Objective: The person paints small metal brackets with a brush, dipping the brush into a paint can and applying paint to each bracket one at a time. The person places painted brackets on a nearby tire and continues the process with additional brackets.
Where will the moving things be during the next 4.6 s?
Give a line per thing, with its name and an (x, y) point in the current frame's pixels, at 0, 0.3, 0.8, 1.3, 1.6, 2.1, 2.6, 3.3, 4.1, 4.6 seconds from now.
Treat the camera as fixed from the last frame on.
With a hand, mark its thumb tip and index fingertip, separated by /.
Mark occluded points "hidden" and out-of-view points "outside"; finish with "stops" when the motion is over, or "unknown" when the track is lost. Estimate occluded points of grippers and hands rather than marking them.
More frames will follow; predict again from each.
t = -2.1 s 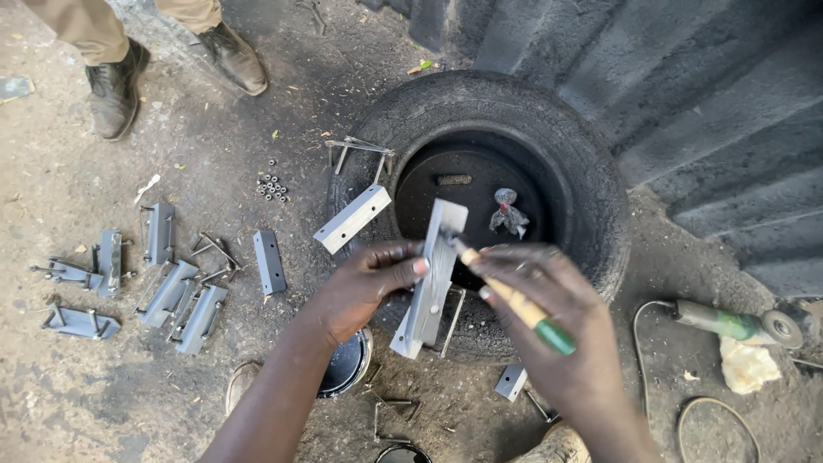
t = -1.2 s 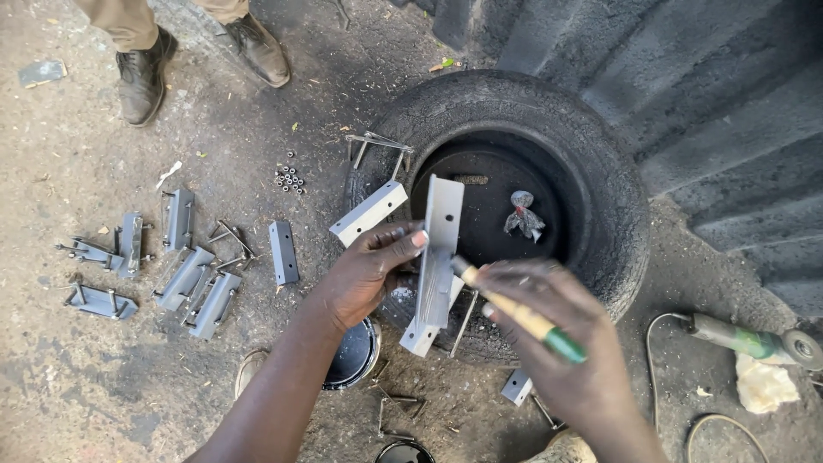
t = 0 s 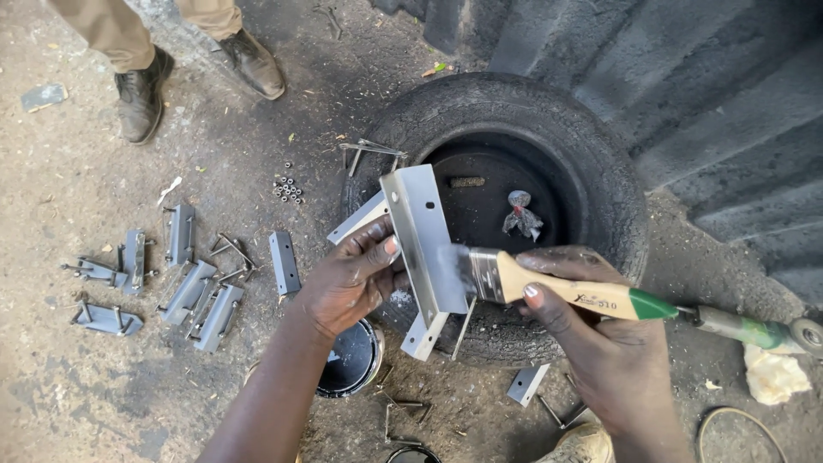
wooden paintbrush with green tip: (553, 286) (555, 265) (564, 256) (559, 253) (535, 270) (566, 246) (521, 280) (560, 259) (511, 283) (500, 306)
grey metal angle bracket: (423, 244) (452, 272) (462, 292) (462, 294) (451, 274) (462, 293) (434, 264) (456, 296) (426, 247) (395, 232)
left hand: (396, 248)/(414, 223) (426, 274)/(444, 242) (436, 282)/(456, 257) (438, 280)/(457, 255) (424, 267)/(440, 246) (437, 281)/(459, 258) (409, 255)/(424, 236) (436, 286)/(456, 266) (402, 244)/(411, 224) (371, 225)/(380, 212)
right hand: (529, 296)/(527, 266) (527, 271)/(539, 243) (541, 266)/(555, 233) (541, 272)/(550, 245) (515, 280)/(515, 251) (554, 247)/(557, 228) (516, 285)/(510, 265) (550, 262)/(549, 242) (494, 289)/(485, 278) (487, 303)/(480, 297)

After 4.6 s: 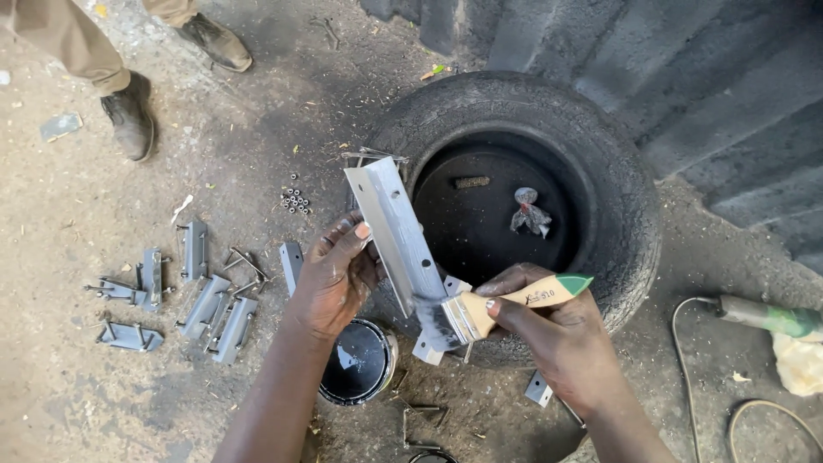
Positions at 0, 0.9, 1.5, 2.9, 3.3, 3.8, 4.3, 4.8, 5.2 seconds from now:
wooden paintbrush with green tip: (504, 305) (516, 280) (507, 312) (492, 295) (484, 298) (522, 283) (530, 271) (568, 267) (590, 257)
grey metal angle bracket: (395, 235) (428, 251) (411, 244) (379, 224) (372, 219) (386, 227) (379, 230) (395, 238) (447, 308)
left hand: (370, 230)/(379, 216) (402, 248)/(404, 233) (387, 239)/(398, 216) (358, 229)/(357, 216) (347, 227)/(346, 210) (364, 225)/(359, 211) (346, 220)/(359, 217) (369, 228)/(369, 217) (429, 285)/(440, 267)
right hand: (490, 302)/(483, 297) (509, 289)/(504, 268) (493, 314)/(488, 305) (490, 295)/(483, 282) (483, 300)/(479, 284) (503, 293)/(503, 272) (521, 286)/(519, 259) (563, 273)/(566, 256) (581, 265)/(584, 246)

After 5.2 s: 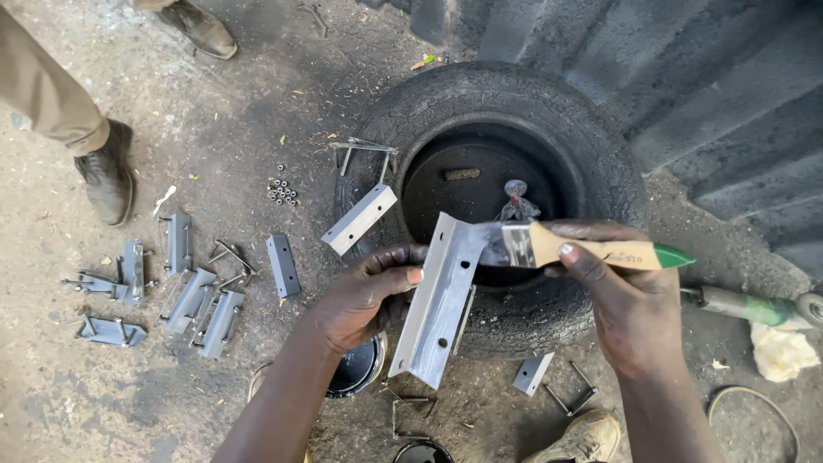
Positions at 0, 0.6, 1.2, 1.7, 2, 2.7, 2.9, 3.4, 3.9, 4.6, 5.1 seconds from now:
wooden paintbrush with green tip: (581, 250) (555, 260) (588, 236) (553, 264) (607, 232) (617, 234) (592, 237) (615, 235) (531, 257) (529, 266) (507, 282)
grey metal angle bracket: (438, 301) (425, 250) (469, 306) (461, 289) (467, 303) (464, 308) (466, 312) (458, 303) (380, 227) (427, 259) (398, 247)
left hand: (421, 278)/(431, 259) (400, 247)/(402, 223) (450, 297)/(461, 265) (442, 281)/(451, 254) (447, 298)/(457, 265) (450, 310)/(459, 273) (449, 316)/(456, 275) (440, 307)/(449, 266) (361, 222)/(364, 209) (404, 262)/(413, 229) (373, 241)/(386, 210)
right hand: (572, 257)/(576, 238) (542, 260)/(540, 246) (574, 233)/(574, 223) (533, 260)/(529, 257) (594, 231)/(601, 222) (621, 222)/(614, 229) (597, 226)/(587, 234) (613, 224)/(604, 228) (532, 263)/(530, 245) (528, 269)/(531, 253) (503, 293)/(506, 269)

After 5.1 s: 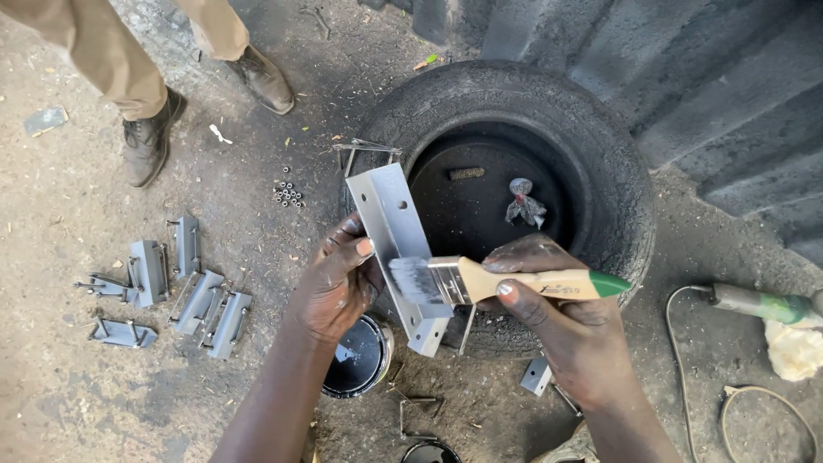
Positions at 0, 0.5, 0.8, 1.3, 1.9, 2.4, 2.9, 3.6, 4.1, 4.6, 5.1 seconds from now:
wooden paintbrush with green tip: (509, 282) (500, 308) (541, 266) (575, 250) (603, 238) (585, 238) (569, 240) (489, 263) (495, 265) (533, 250) (511, 271)
grey metal angle bracket: (400, 247) (395, 243) (452, 292) (458, 318) (458, 289) (457, 280) (405, 241) (362, 233) (368, 232) (370, 227) (385, 231)
left hand: (375, 242)/(389, 210) (371, 244)/(382, 212) (426, 289)/(435, 256) (455, 307)/(464, 268) (456, 326)/(463, 275) (451, 316)/(456, 274) (380, 235)/(385, 222) (331, 218)/(337, 227) (328, 221)/(341, 228) (350, 214)/(346, 209) (368, 227)/(357, 207)
right hand: (505, 293)/(508, 269) (493, 304)/(483, 295) (538, 267)/(536, 251) (567, 250)/(574, 235) (602, 227)/(603, 227) (584, 227)/(583, 224) (564, 244)/(564, 229) (497, 276)/(501, 260) (501, 283)/(504, 261) (537, 254)/(535, 240) (512, 267)/(512, 261)

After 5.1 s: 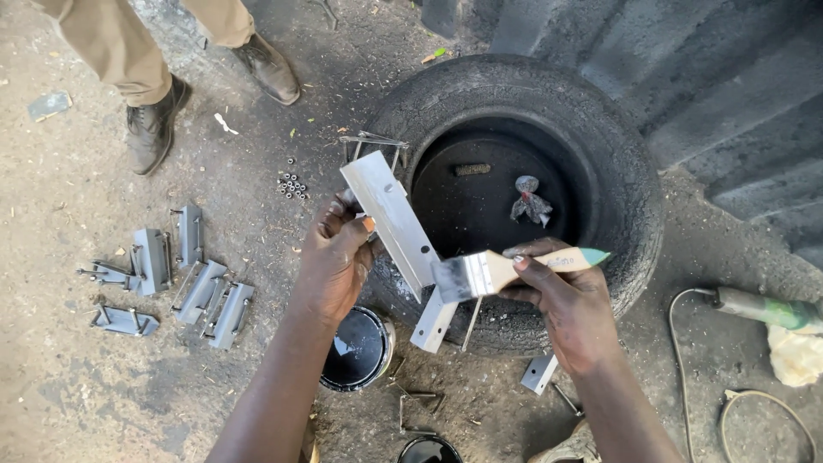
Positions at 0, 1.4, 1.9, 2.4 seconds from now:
wooden paintbrush with green tip: (519, 268) (527, 290) (552, 304) (558, 293)
grey metal angle bracket: (392, 224) (326, 206) (354, 219) (371, 257)
left hand: (376, 219)/(365, 199) (302, 202)/(294, 197) (329, 208)/(336, 186) (385, 263)/(371, 246)
right hand: (521, 263)/(520, 258) (518, 289)/(504, 283) (552, 301)/(547, 293) (555, 290)/(544, 285)

